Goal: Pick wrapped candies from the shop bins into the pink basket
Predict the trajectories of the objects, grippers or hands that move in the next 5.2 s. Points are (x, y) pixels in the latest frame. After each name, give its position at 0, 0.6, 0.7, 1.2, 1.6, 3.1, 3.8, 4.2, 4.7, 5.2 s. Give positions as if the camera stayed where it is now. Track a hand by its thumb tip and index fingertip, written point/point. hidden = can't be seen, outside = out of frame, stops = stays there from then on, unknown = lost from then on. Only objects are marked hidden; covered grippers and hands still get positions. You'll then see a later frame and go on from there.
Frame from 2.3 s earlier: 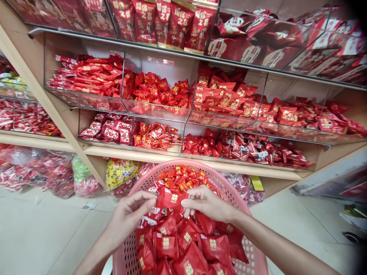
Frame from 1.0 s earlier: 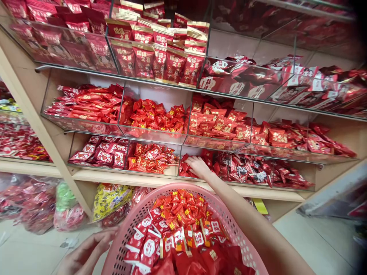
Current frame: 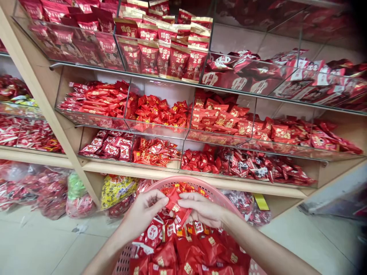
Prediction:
red candy packet with gold emblem: (177, 205) (179, 201) (177, 202) (176, 211) (176, 219) hidden hidden hidden hidden hidden
red candy packet with gold emblem: hidden hidden hidden hidden hidden hidden hidden hidden (194, 166) (177, 202)
left hand: (170, 199)/(168, 206) (172, 204)/(170, 214) (172, 209)/(171, 219) (165, 214)/(163, 230) (165, 221)/(162, 237) (127, 213)/(127, 212) (126, 214)/(125, 214) (124, 215)/(123, 214) (136, 209)/(133, 209) (169, 206)/(167, 216)
right hand: (178, 205)/(174, 205) (178, 199)/(177, 197) (178, 199)/(177, 197) (182, 199)/(181, 202) (183, 209)/(184, 213) (241, 234)/(255, 244) (182, 170)/(185, 165) (185, 167)/(187, 166) (196, 159)/(193, 163) (180, 187)/(178, 200)

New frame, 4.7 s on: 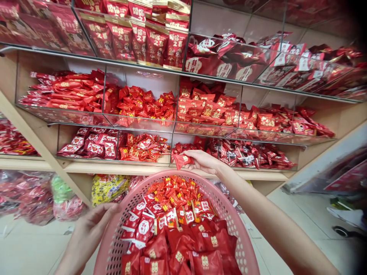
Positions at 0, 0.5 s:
red candy packet with gold emblem: (182, 160) (164, 197)
left hand: (122, 208)/(121, 208) (156, 203)/(154, 212)
right hand: (184, 153)/(182, 157) (166, 182)/(165, 195)

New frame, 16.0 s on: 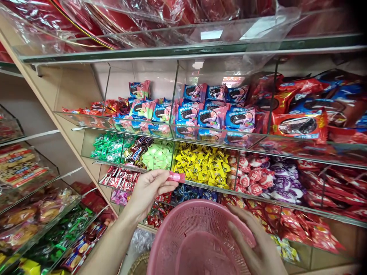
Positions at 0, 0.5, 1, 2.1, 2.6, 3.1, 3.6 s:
small pink mint candy: (177, 176) (188, 192) (190, 192) (191, 195) (154, 154) (154, 158) (154, 158)
left hand: (170, 174)/(172, 175) (183, 188)/(187, 190) (184, 188)/(189, 188) (186, 194)/(185, 183) (150, 151)/(152, 147) (148, 149)/(152, 143) (172, 211)/(172, 200)
right hand: (231, 227)/(229, 209) (199, 194)/(194, 194) (198, 195)/(196, 196) (202, 202)/(199, 200) (209, 206)/(204, 199) (213, 209)/(208, 201) (213, 207)/(207, 201)

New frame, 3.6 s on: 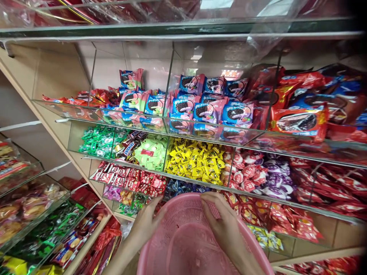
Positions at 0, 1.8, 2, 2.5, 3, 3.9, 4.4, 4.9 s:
left hand: (165, 207)/(165, 196) (168, 212)/(171, 204) (168, 213)/(170, 204) (168, 212)/(170, 205) (168, 213)/(170, 205) (168, 213)/(170, 206) (168, 213)/(170, 204) (168, 214)/(170, 203)

